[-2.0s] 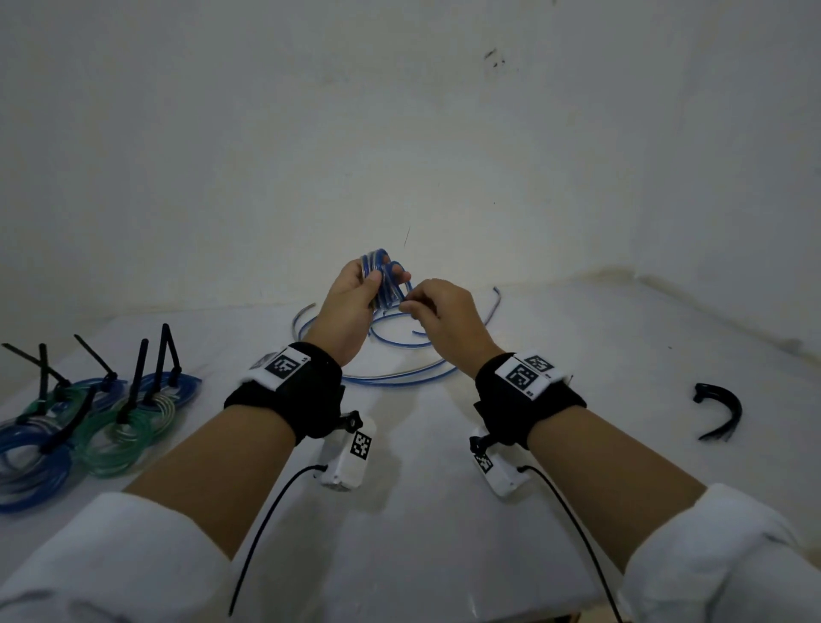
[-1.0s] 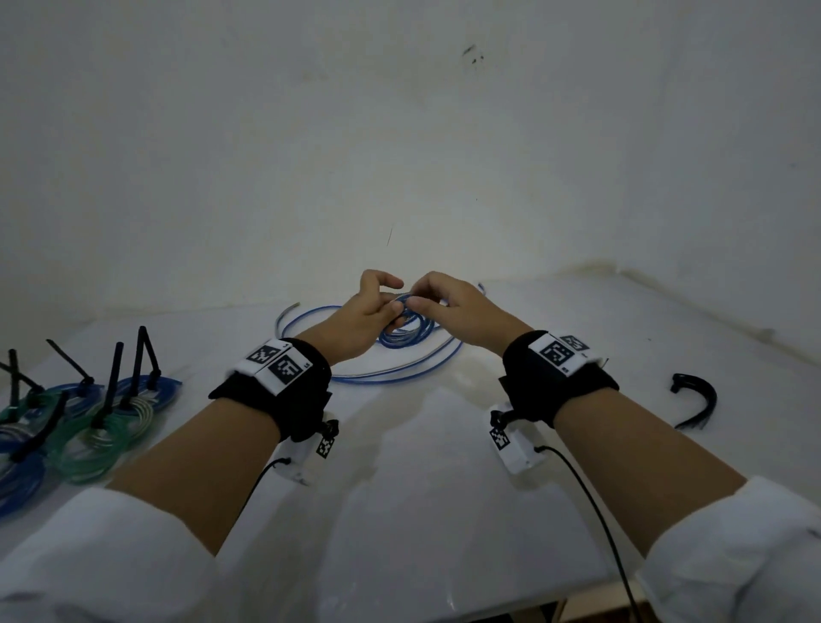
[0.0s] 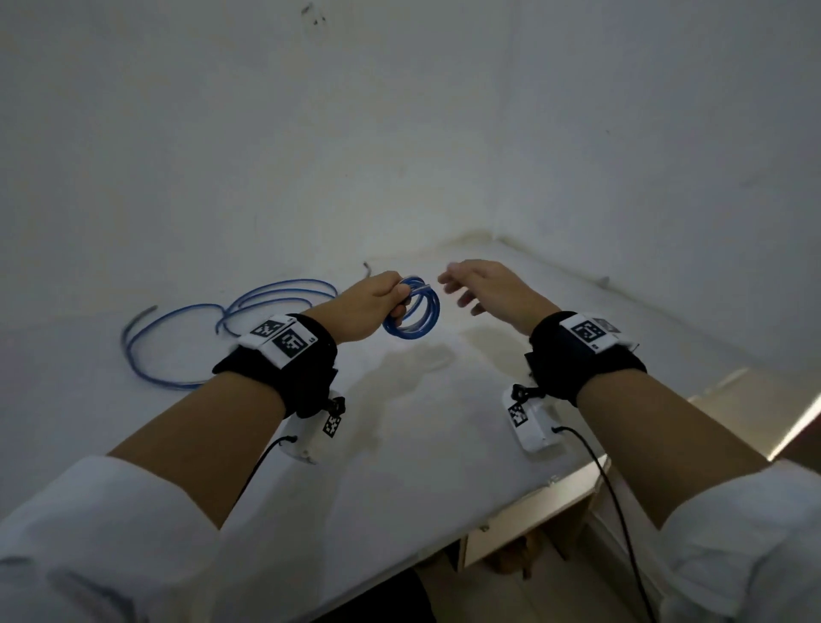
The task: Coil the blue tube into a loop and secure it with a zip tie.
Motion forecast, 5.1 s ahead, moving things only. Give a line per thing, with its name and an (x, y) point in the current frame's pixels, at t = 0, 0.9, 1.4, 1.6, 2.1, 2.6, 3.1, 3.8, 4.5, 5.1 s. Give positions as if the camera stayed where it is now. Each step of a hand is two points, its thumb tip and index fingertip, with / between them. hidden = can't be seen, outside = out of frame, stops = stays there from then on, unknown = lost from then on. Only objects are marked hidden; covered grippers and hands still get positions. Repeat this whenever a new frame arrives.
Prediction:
blue tube: (413, 308) (458, 314) (447, 313) (430, 307) (340, 300) (263, 308) (230, 294) (216, 295) (225, 301) (226, 302)
black zip tie: hidden (525, 353) (502, 301) (484, 288) (356, 267) (271, 256) (233, 245) (234, 258) (227, 269) (227, 270)
left hand: (405, 285)/(401, 302) (447, 289)/(449, 307) (434, 288)/(437, 307) (420, 282)/(421, 299) (335, 271)/(328, 277) (243, 270)/(240, 266) (215, 261)/(205, 261) (198, 261)/(192, 259) (208, 267)/(203, 265) (206, 267)/(204, 264)
right hand: (450, 268)/(440, 284) (540, 361)/(534, 352) (517, 312)/(514, 314) (487, 295)/(484, 302) (358, 285)/(357, 288) (267, 268)/(260, 268) (238, 250)/(231, 249) (233, 254)/(233, 261) (237, 270)/(240, 278) (238, 270)/(240, 279)

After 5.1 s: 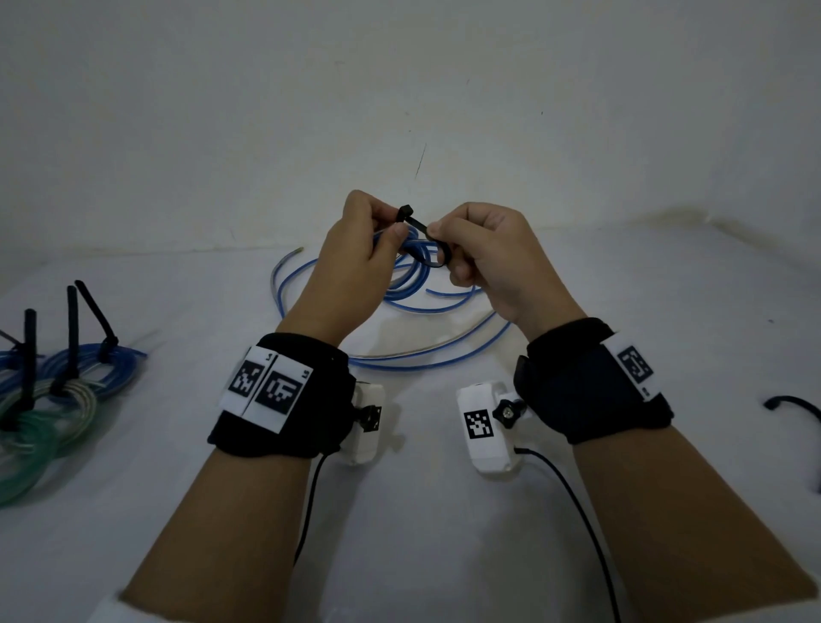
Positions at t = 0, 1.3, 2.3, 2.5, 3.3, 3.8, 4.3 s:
blue tube: (410, 270) (431, 283) (429, 274) (431, 274) (236, 267) outside outside
black zip tie: (421, 227) (444, 244) (434, 203) (435, 202) (232, 147) outside outside
left hand: (396, 219)/(393, 216) (427, 239)/(429, 235) (414, 217)/(426, 223) (414, 215)/(425, 222) (191, 202)/(238, 198) outside outside
right hand: (433, 229)/(436, 243) (440, 221)/(435, 216) (432, 176)/(439, 173) (431, 176)/(438, 173) (214, 228)/(251, 252) outside outside

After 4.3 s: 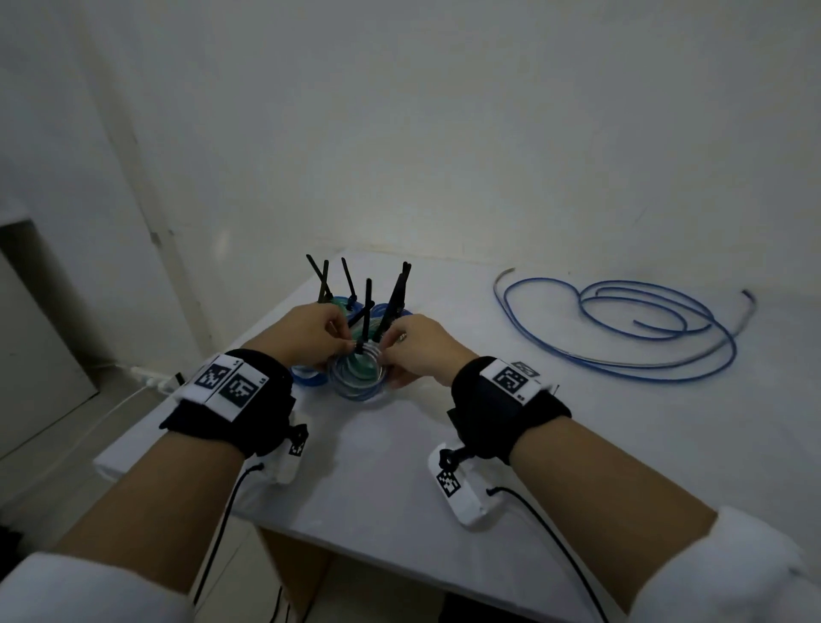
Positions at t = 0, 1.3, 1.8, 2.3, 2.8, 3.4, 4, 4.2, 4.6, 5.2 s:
blue tube: (358, 371) (385, 370) stops
black zip tie: (367, 315) (424, 335) stops
blue tube: (629, 365) (629, 365) (630, 350) (666, 299) (703, 257) (720, 222) (675, 284) (684, 294) (698, 338) (684, 323)
left hand: (353, 342)/(345, 339) (587, 326)/(584, 320) (579, 337)/(577, 338) (607, 297)/(613, 302) (616, 283)/(622, 291) (624, 251)/(647, 266) (678, 267)/(674, 261) (682, 291)/(666, 291) (647, 303)/(645, 311) (612, 300)/(610, 312)
right hand: (379, 356)/(381, 357) (636, 385)/(621, 362) (656, 367)/(664, 358) (684, 310)/(671, 288) (743, 290)/(741, 255) (789, 296)/(776, 280) (697, 318)/(706, 340) (699, 321)/(681, 323) (744, 316)/(736, 319) (714, 327)/(724, 324)

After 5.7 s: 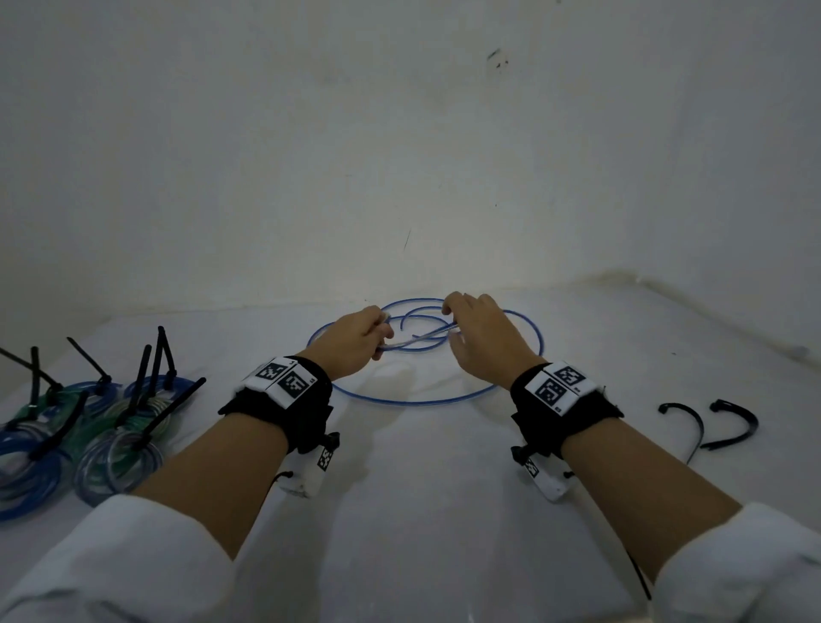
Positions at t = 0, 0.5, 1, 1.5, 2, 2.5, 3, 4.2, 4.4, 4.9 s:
blue tube: (410, 343) (410, 318) (410, 323) (410, 303) (395, 283) (384, 285) (396, 312) (396, 305) (394, 292) (400, 286)
left hand: (384, 320)/(387, 334) (381, 309)/(390, 325) (395, 305)/(393, 333) (385, 296)/(395, 313) (375, 265)/(391, 273) (392, 291)/(390, 299) (391, 308)/(394, 322) (379, 288)/(390, 304) (373, 279)/(388, 290) (389, 279)/(405, 287)
right hand: (456, 335)/(449, 321) (442, 319)/(433, 324) (444, 304)/(437, 305) (473, 307)/(472, 310) (435, 331)/(433, 326) (427, 324)/(426, 316) (416, 324)/(416, 324) (459, 305)/(456, 306) (475, 306)/(469, 304) (471, 310)/(456, 306)

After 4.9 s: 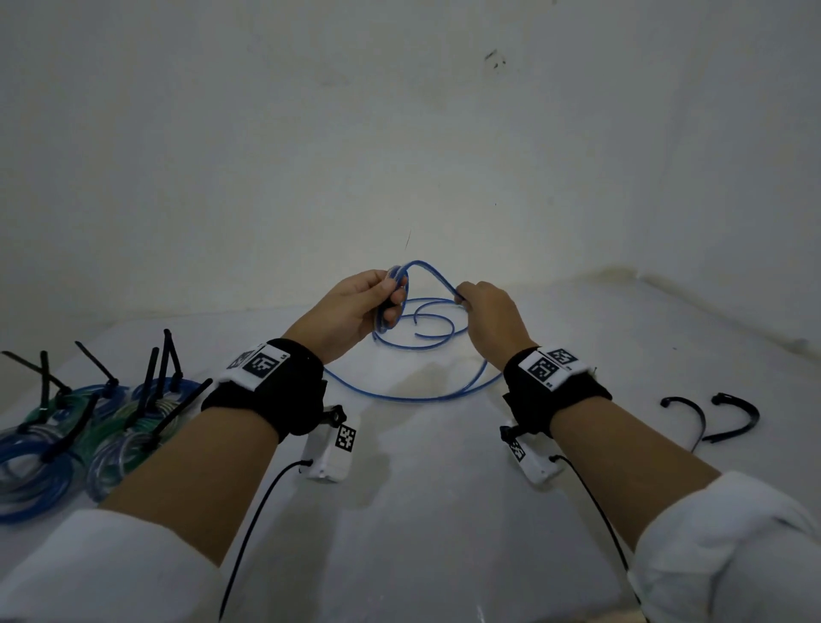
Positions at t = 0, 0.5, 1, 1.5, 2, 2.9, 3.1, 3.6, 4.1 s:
blue tube: (403, 285) (391, 263) (381, 289) (397, 307) (400, 305) (389, 308) (387, 309) (394, 301) (403, 301)
left hand: (393, 278)/(408, 286) (386, 252)/(403, 255) (384, 293)/(387, 302) (388, 301)/(396, 310) (390, 299)/(398, 315) (366, 285)/(384, 298) (370, 275)/(381, 299) (382, 281)/(399, 291) (392, 277)/(401, 295)
right hand: (473, 308)/(458, 304) (444, 303)/(433, 304) (433, 316)/(429, 310) (424, 308)/(418, 302) (433, 291)/(429, 293) (434, 326)/(422, 318) (421, 328)/(420, 323) (409, 314)/(416, 328) (411, 313)/(414, 321)

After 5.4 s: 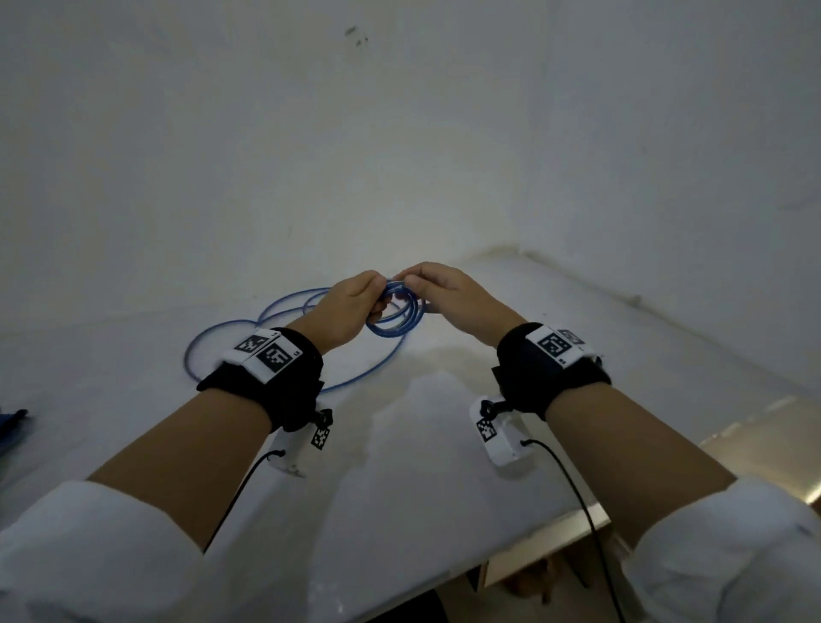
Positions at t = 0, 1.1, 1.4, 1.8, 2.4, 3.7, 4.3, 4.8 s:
blue tube: (395, 310) (403, 312) (346, 304) (281, 298) (253, 316) (255, 283) (249, 288) (249, 291)
black zip tie: hidden (495, 333) (399, 265) (265, 285) (229, 288) (239, 254) (224, 272) (224, 273)
left hand: (380, 275)/(386, 298) (386, 280)/(394, 304) (324, 275)/(337, 298) (258, 271)/(268, 291) (233, 280)/(229, 289) (237, 259)/(235, 254) (227, 263)/(231, 257) (229, 266)/(233, 261)
right hand: (408, 279)/(397, 286) (507, 329)/(507, 331) (416, 271)/(408, 265) (289, 297)/(287, 304) (262, 299)/(252, 296) (264, 256)/(263, 263) (256, 270)/(262, 278) (256, 272)/(257, 279)

